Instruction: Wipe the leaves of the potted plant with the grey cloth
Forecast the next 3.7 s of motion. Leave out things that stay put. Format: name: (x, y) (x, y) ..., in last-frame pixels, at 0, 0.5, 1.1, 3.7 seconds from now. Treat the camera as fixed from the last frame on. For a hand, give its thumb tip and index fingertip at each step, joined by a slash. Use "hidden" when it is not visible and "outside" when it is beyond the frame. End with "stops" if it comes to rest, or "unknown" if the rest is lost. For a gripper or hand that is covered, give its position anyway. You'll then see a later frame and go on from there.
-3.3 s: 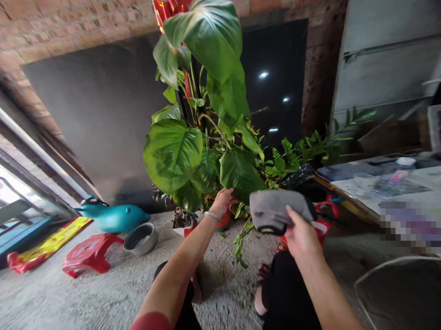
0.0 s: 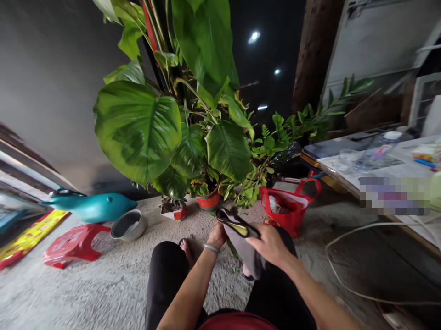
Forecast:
grey cloth: (243, 240) (238, 218) (247, 200) (258, 254)
left hand: (232, 217)/(231, 217) (232, 217)/(230, 216) (227, 214)/(229, 214) (222, 216)/(226, 214)
right hand: (248, 235)/(243, 233) (242, 217)/(239, 215) (250, 209)/(248, 207) (269, 247)/(263, 238)

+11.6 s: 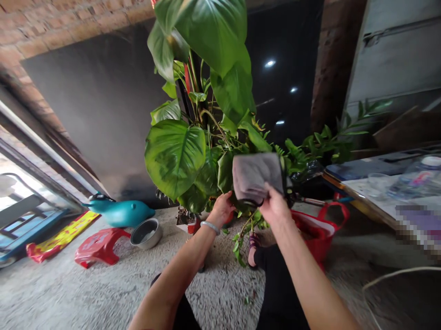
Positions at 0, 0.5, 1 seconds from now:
grey cloth: (258, 177) (274, 177) (259, 224)
left hand: (233, 192)/(233, 192) (236, 192)/(236, 193) (181, 216)/(184, 214)
right hand: (261, 183)/(261, 182) (275, 185)/(275, 182) (264, 223)/(267, 219)

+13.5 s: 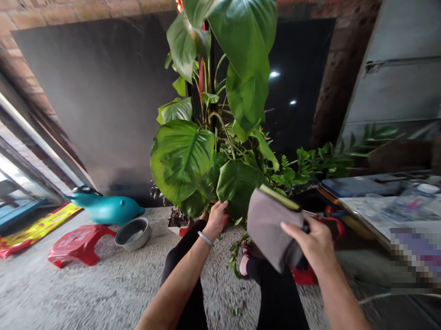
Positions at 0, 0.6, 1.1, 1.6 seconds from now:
grey cloth: (276, 226) (250, 257) (221, 219) (226, 177)
right hand: (278, 224)/(279, 223) (254, 249)/(251, 242) (224, 212)/(229, 211) (227, 192)/(235, 183)

